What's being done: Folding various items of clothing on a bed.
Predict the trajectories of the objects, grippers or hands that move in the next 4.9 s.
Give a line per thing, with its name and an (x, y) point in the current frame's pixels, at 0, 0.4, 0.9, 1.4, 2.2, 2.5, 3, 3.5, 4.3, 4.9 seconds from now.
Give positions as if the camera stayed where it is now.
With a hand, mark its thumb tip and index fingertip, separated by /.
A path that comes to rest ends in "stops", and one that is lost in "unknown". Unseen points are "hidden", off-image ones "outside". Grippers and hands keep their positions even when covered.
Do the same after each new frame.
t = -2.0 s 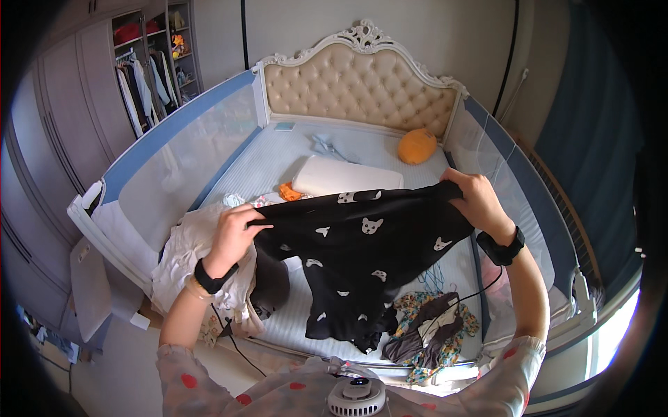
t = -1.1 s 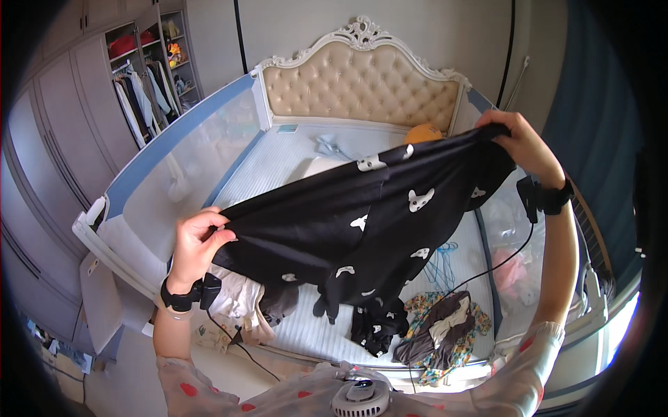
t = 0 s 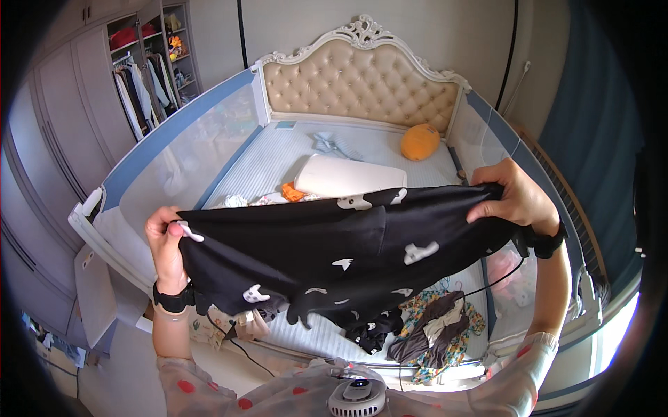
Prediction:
black cat-print pajama top: (344, 250) (367, 254) (365, 189) (342, 254) (346, 265) (344, 268) (341, 271) (339, 275) (346, 273) (346, 273)
black cat-print pajama shorts: (374, 329) (374, 329) (374, 329) (374, 329) (374, 329) (374, 329) (374, 329) (375, 263) (397, 262) (401, 266)
left hand: (183, 220)/(178, 229) (274, 241)/(277, 220) (278, 173)/(275, 177) (282, 305)/(280, 304) (331, 337)/(342, 317) (312, 359)/(324, 343) (301, 353)/(311, 347) (308, 365)/(318, 354) (312, 352)/(318, 349) (369, 304)/(366, 298)
right hand: (471, 214)/(478, 195) (438, 187)/(438, 175) (415, 153)/(422, 143) (358, 318)/(356, 314) (339, 364)/(338, 361) (341, 366)/(339, 362) (334, 368)/(330, 363) (372, 345)/(388, 341) (380, 346)/(377, 343) (402, 286)/(402, 270)

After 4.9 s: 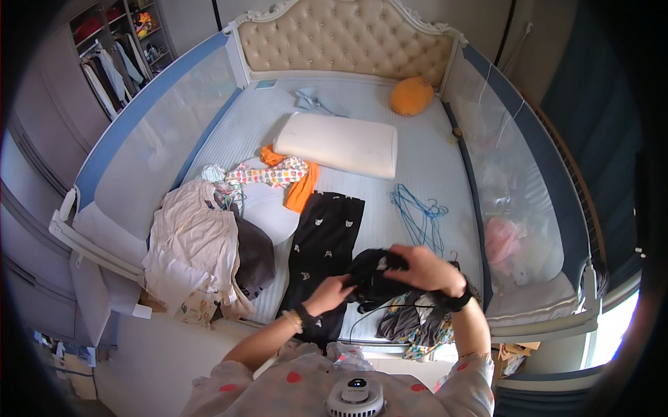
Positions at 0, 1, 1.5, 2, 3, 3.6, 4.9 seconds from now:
black cat-print pajama shorts: (376, 276) (330, 249) (315, 298) (327, 287) (317, 243) (335, 275) (309, 257)
left hand: (354, 284)/(352, 276) (308, 264)/(337, 223) (279, 272)/(300, 253) (297, 265)/(302, 240) (296, 305)/(302, 296) (309, 314)/(303, 310) (297, 333)/(284, 322)
right hand: (388, 274)/(389, 254) (332, 265)/(327, 244) (339, 278)/(336, 258) (348, 258)/(340, 240) (338, 304)/(332, 298) (329, 344)/(329, 338) (327, 277)/(323, 266)

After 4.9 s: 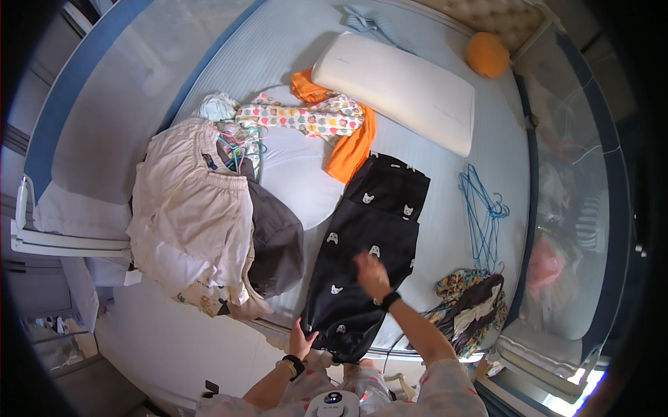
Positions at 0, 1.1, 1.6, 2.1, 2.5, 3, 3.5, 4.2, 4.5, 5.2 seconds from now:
black cat-print pajama top: (388, 190) (388, 190) (404, 209) (377, 245) (371, 248) (377, 251) (378, 299) (382, 285) (379, 279) (417, 204)
black cat-print pajama shorts: (360, 273) (362, 275) (363, 271) (357, 290) hidden hidden hidden hidden hidden hidden
left hand: (317, 329)/(302, 314) (322, 332)/(314, 316) (330, 289)/(350, 277) (328, 283)/(335, 286) (332, 283)/(320, 275) (325, 300)/(337, 282) (329, 314)/(329, 305) (343, 303)/(355, 280) (332, 295)/(351, 282) (309, 250)/(308, 222)
right hand: (364, 270)/(361, 255) (360, 351)/(342, 347) (352, 351)/(344, 340) (391, 312)/(383, 294) (390, 230)/(409, 219) (376, 302)/(372, 281) (392, 325)/(393, 315) (375, 309)/(373, 284) (396, 308)/(394, 289) (418, 223)/(411, 204)

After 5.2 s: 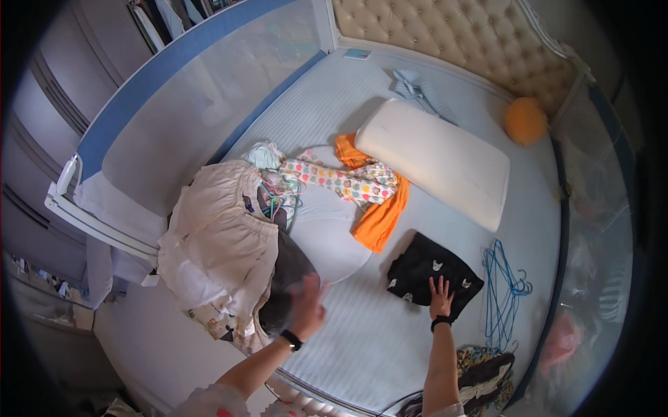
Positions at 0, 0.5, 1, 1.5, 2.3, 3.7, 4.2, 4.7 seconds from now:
beige elastic-waist shorts: (222, 231) (223, 228) (205, 257) (310, 356) outside (347, 416) (360, 409) (379, 413)
white printed T-shirt: (198, 281) (198, 281) (188, 302) (234, 354) (261, 381) (322, 376) (351, 376) (321, 380)
pink and mint plastic hangers: hidden hidden hidden (377, 341) outside outside outside (498, 335)
left hand: (318, 304)/(322, 278) (266, 278)/(254, 260) (246, 317)/(247, 315) (335, 403)/(341, 397) (327, 402)/(339, 399) (284, 362)/(292, 360) (317, 375)/(324, 372) (288, 385)/(292, 380)
right hand: (434, 294)/(429, 275) (348, 368)/(355, 348) (342, 368)/(331, 362) (367, 373)/(368, 360) (402, 415)/(398, 415) outside (493, 406)/(493, 406) (518, 309)/(513, 308)

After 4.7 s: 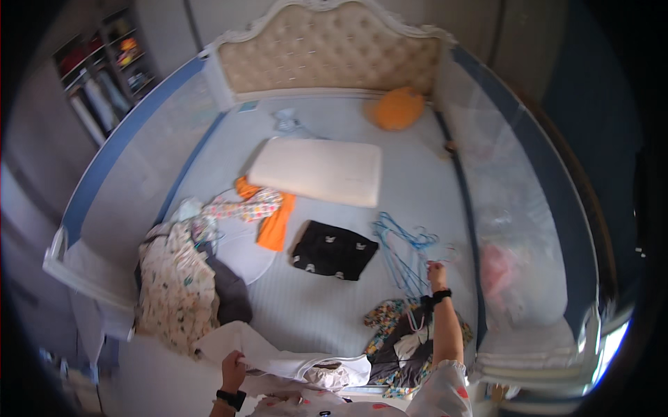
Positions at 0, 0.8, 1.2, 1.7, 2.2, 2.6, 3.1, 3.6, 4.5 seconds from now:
beige elastic-waist shorts: (329, 375) (291, 375) (281, 334) (254, 395) (251, 388) (255, 395) (184, 295) (204, 285) (204, 285)
white printed T-shirt: (277, 360) (277, 346) (276, 365) (272, 343) (272, 343) (272, 343) (272, 343) (292, 336) (308, 357)
pink and mint plastic hangers: (417, 287) (414, 263) stops
left hand: (242, 357)/(245, 353) (228, 325)/(227, 321) (206, 314)/(205, 297) (208, 391)/(219, 389) (202, 370)/(207, 368) (208, 390)/(215, 388) (146, 267)/(141, 258) (266, 333)/(261, 315) (255, 328)/(247, 320)
right hand: (436, 261)/(431, 263) (340, 362)/(342, 356) (364, 317)/(368, 307) (295, 392)/(296, 386) (302, 394)/(303, 386) outside/(297, 412) (296, 369)/(296, 363) (309, 375)/(310, 372) (357, 405)/(366, 404)

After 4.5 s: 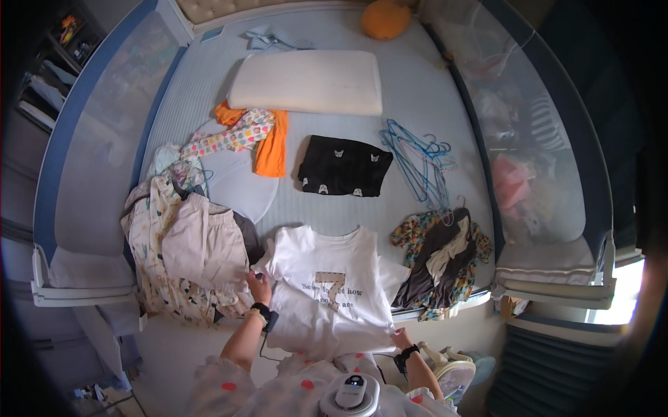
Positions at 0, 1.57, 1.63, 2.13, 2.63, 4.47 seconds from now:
white printed T-shirt: (329, 292) (322, 262) (318, 258) (319, 265) (319, 265) hidden
small brown cardboard box: (532, 287) (532, 287) (532, 287) (532, 287) (532, 287) (515, 270)
left hand: (264, 275)/(253, 268) (211, 299)/(204, 271) (225, 306)/(219, 287) (255, 320)/(251, 313) (291, 317)/(293, 312) (506, 298)/(506, 296)
right hand: (388, 331)/(395, 328) (442, 285)/(448, 260) (421, 290)/(422, 277) (375, 339)/(375, 333) (414, 358)/(413, 352) (515, 278)/(512, 278)

